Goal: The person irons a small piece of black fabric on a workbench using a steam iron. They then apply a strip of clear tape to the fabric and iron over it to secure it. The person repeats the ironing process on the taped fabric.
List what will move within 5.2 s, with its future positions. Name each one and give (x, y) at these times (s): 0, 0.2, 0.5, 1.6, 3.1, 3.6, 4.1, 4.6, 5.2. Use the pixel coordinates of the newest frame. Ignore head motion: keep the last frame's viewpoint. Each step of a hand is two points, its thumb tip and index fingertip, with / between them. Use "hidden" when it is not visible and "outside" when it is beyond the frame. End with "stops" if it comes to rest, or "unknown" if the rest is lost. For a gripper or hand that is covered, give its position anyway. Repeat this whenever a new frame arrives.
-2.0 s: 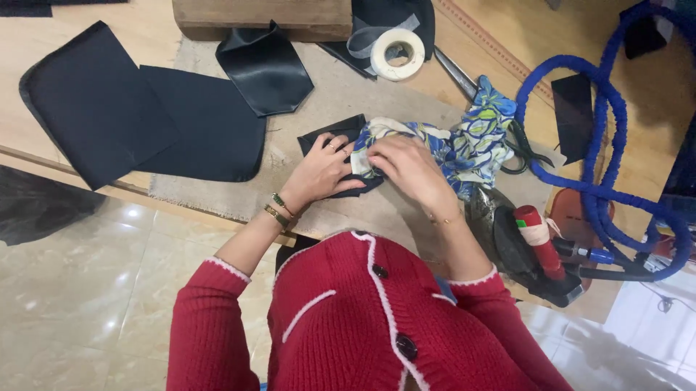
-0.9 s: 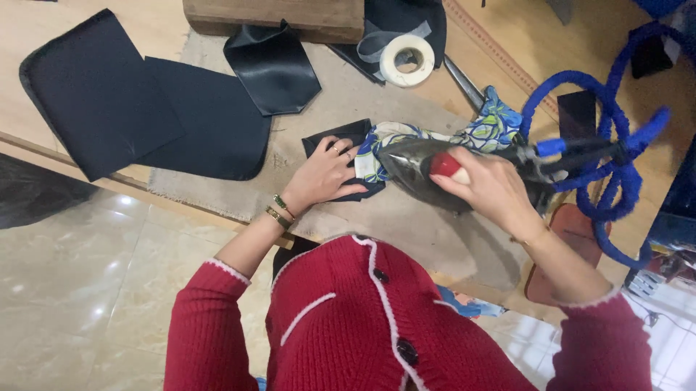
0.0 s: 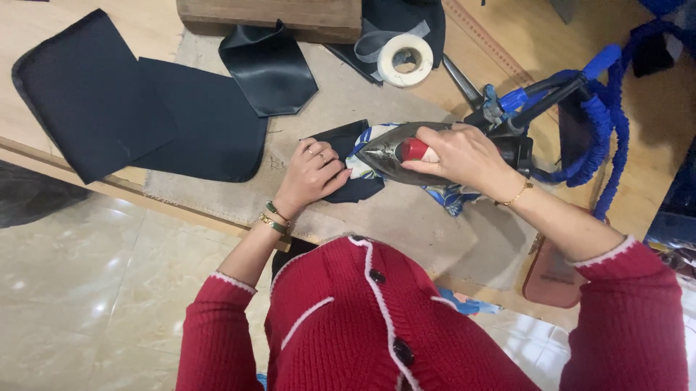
blue floral cloth: (444, 185) (444, 185) (444, 185) (444, 185) (467, 158) (461, 152) (460, 149) stops
steam iron with red handle and blue hose: (433, 154) (434, 155) (435, 156) (438, 155) (489, 270) stops
left hand: (351, 167)/(339, 169) (347, 162)/(337, 166) (333, 150)/(327, 156) (288, 124)/(301, 140) (452, 127)/(467, 109) (358, 162)/(372, 151) (366, 179)/(372, 152) (362, 197)/(372, 165) (348, 157)/(355, 144)
right hand: (406, 165)/(424, 146) (405, 171)/(423, 147) (407, 166)/(424, 146) (405, 166)/(425, 145) (452, 174)/(455, 142) (448, 167)/(449, 155) (448, 178)/(447, 163) (449, 184)/(447, 170) (468, 144)/(466, 135)

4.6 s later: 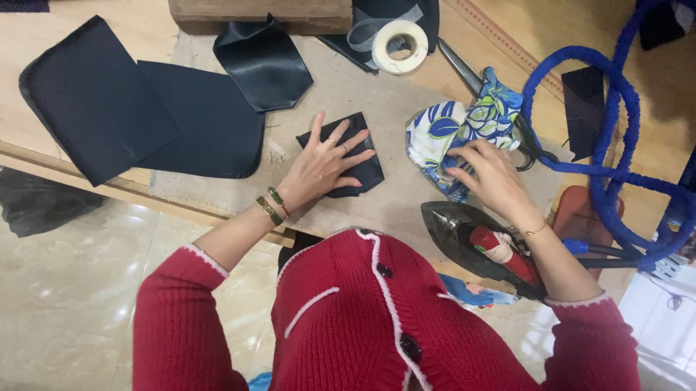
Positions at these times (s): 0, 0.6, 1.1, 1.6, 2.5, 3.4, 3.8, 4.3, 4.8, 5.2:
small black fabric piece: (345, 156) (345, 155) (341, 153) (357, 165) (351, 169) (351, 171) (348, 171) (358, 175) (358, 175) (356, 168)
blue floral cloth: (460, 130) (466, 131) (471, 112) stops
short strip of translucent tape: hidden hidden hidden hidden hidden hidden hidden (372, 179) (378, 160) (378, 155)
left hand: (364, 186)/(372, 155) (347, 147)/(354, 133) (355, 171)/(361, 152) (354, 145)/(352, 138) (336, 178)/(322, 171) (234, 89)/(236, 83) (277, 143)/(272, 138) (375, 179)/(366, 173) (380, 158)/(374, 149) (375, 193)/(376, 165)
right hand: (451, 170)/(449, 155) (470, 129)/(467, 119) (379, 165)/(384, 154) (412, 156)/(415, 137) (378, 184)/(382, 166) (395, 193)/(396, 182) (385, 189)/(385, 173) (396, 183)/(397, 171) (391, 183)/(393, 171) (390, 180)/(393, 167)

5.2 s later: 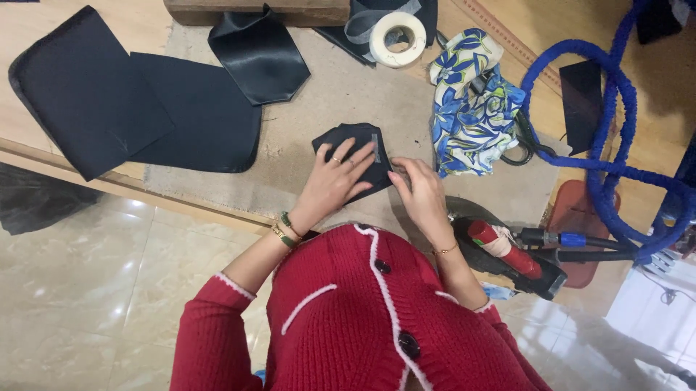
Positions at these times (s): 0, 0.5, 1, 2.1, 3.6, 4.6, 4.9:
steam iron with red handle and blue hose: (499, 248) (499, 248) (499, 248) (499, 248) (448, 165) (478, 214) (475, 228)
left hand: (373, 187)/(375, 158) (380, 199)/(381, 161) (377, 198)/(378, 158) (369, 179)/(378, 147) (359, 151)/(372, 140) (375, 144)/(370, 134) (369, 156)/(366, 146)
right hand: (389, 174)/(391, 161) (387, 171)/(389, 158) (388, 167)/(385, 150) (372, 191)/(378, 164) (429, 173)/(441, 152) (465, 217)/(479, 203) (482, 190)/(479, 184)

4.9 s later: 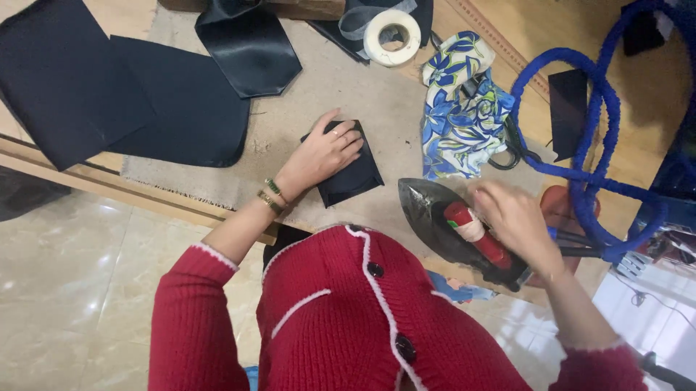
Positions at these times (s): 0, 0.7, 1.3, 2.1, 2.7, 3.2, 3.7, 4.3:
blue floral cloth: (463, 109) (459, 105) (416, 105) stops
steam iron with red handle and blue hose: (462, 230) (462, 230) (461, 227) (438, 160) (427, 155) stops
left hand: (361, 153)/(358, 143) (358, 187)/(365, 156) (355, 183)/(357, 156) (356, 182)/(352, 157) (341, 146)/(338, 137) (331, 132)/(333, 123) stops
right hand: (472, 193)/(469, 187) (414, 152)/(415, 145) (448, 237)/(459, 199) (422, 166)/(434, 144) (408, 164)/(426, 144) stops

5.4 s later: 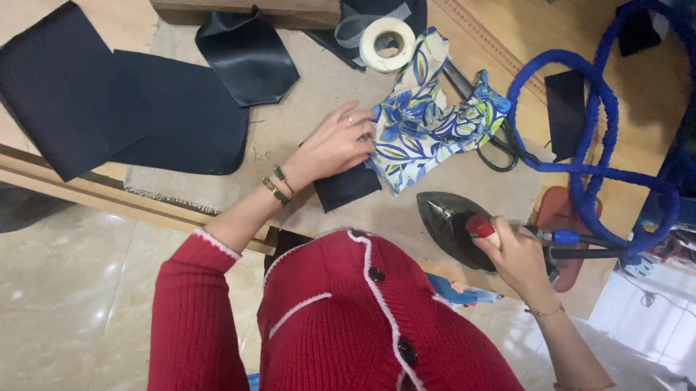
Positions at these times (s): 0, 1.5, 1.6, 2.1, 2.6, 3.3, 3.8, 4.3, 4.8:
small black fabric piece: (345, 177) (343, 169) (342, 169) (341, 169) (341, 168) (335, 158) (320, 176) stops
steam iron with red handle and blue hose: (478, 234) (487, 241) (487, 241) (486, 240) (486, 242) (491, 245) stops
left hand: (368, 155)/(370, 148) (358, 191)/(366, 149) (359, 189)/(365, 148) (360, 193)/(368, 161) (333, 167)/(338, 145) (316, 126)/(318, 123) (326, 122)/(326, 109) (348, 38)/(348, 48) (353, 38)/outside
right hand: (476, 238)/(491, 229) (470, 211)/(479, 193) (469, 210)/(479, 192) (468, 211)/(477, 194) (465, 210)/(476, 193) (354, 141)/(355, 122) (365, 146)/(365, 131) (397, 125)/(402, 113) (512, 152)/(521, 141)

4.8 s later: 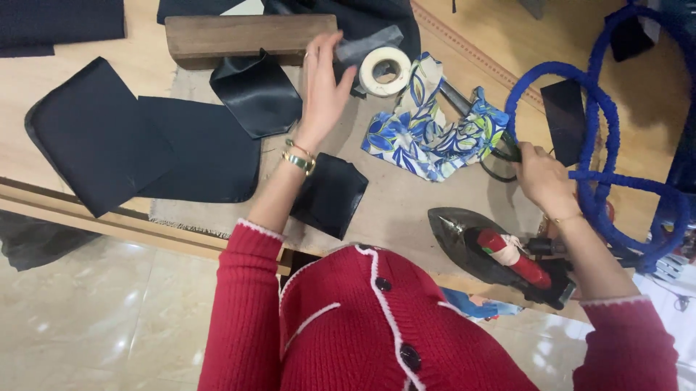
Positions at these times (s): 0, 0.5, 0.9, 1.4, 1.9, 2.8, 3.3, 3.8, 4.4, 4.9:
large tailor's scissors: (486, 130) (490, 130) (589, 161) (441, 182) (432, 165) (437, 301) (434, 267) (433, 265) (439, 264) (456, 128)
white roll of tape: (385, 72) (385, 72) (381, 76) (376, 82) stops
short strip of translucent tape: hidden hidden (349, 103) (340, 118) (336, 125) (400, 199) (396, 193) (395, 192) (395, 190) (402, 202)
left hand: (351, 69)/(342, 36) (357, 91)/(357, 89) (339, 110)/(337, 114) (327, 131)/(329, 133) (329, 136)/(330, 134) (383, 217)/(392, 194) (384, 223)/(391, 195) (383, 222)/(391, 195) (384, 223)/(391, 194) (395, 195)/(399, 189)
right hand: (513, 162)/(521, 151) (526, 164)/(533, 158) (610, 213)/(624, 209) (476, 215)/(447, 185) (450, 177)/(437, 166) (449, 336)/(431, 301) (438, 297)/(439, 262) (433, 288)/(437, 262) (438, 292)/(444, 265) (468, 165)/(478, 126)

